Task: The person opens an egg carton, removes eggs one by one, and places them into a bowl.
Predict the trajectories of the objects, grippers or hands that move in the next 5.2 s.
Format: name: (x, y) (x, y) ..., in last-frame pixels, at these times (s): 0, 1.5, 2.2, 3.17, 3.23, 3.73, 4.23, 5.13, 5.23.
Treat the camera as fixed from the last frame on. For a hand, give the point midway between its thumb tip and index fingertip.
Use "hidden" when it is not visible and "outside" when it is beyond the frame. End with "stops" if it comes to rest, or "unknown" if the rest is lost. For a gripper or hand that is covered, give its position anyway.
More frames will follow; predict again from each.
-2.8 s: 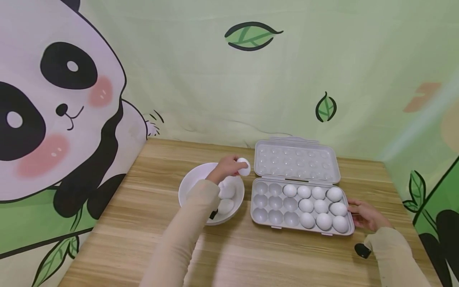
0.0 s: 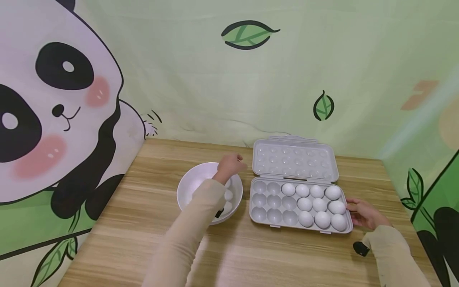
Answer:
white egg: (288, 189) (291, 188) (290, 188) (287, 182) (287, 182) (269, 165) (254, 173) (230, 184) (230, 184)
left hand: (241, 162) (287, 188) (284, 185) (283, 176) (282, 175) (265, 161) unknown

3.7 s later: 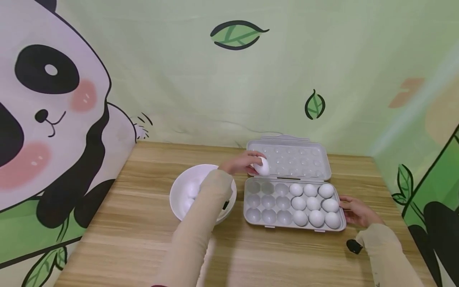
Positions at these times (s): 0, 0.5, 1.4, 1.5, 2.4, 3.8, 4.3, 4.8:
white egg: (262, 166) (248, 173) (224, 186) stops

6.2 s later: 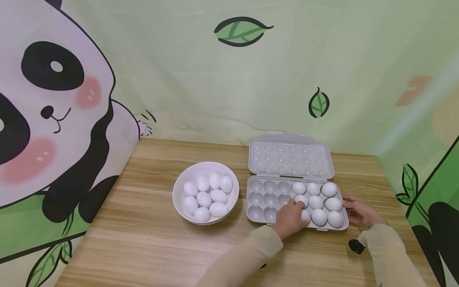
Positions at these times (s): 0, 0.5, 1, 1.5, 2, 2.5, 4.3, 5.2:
white egg: (304, 216) (303, 215) (299, 202) (275, 182) (247, 177) (230, 184) (229, 196) (228, 197)
left hand: (296, 210) (296, 209) (291, 193) (269, 175) (245, 172) (229, 178) (228, 189) (228, 187)

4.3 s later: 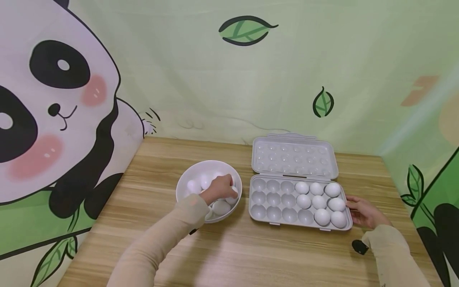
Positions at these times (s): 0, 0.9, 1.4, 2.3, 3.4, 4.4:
white egg: (304, 201) (304, 201) (304, 201) (304, 201) (304, 201) (295, 183)
left hand: (231, 188) (231, 186) (246, 174) (290, 191) (297, 197) (290, 181)

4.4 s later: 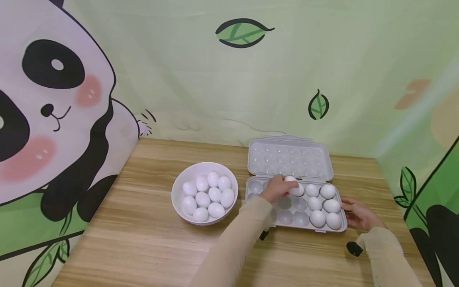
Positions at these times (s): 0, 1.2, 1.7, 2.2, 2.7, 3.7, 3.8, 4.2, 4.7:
white egg: (291, 184) (229, 165) (207, 179) (204, 185) stops
left hand: (286, 182) (227, 165) (212, 175) (208, 180) (209, 181) (264, 167) (272, 171) (287, 179) (292, 184)

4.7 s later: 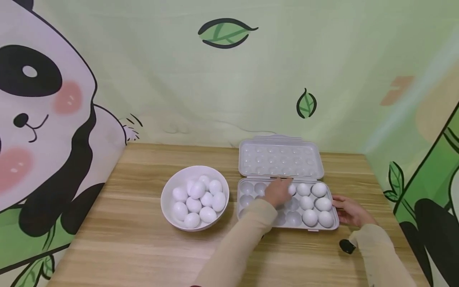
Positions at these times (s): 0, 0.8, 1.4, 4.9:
white egg: (290, 189) (291, 189) (288, 183) (207, 198)
left hand: (284, 184) (283, 183) (282, 180) (206, 197)

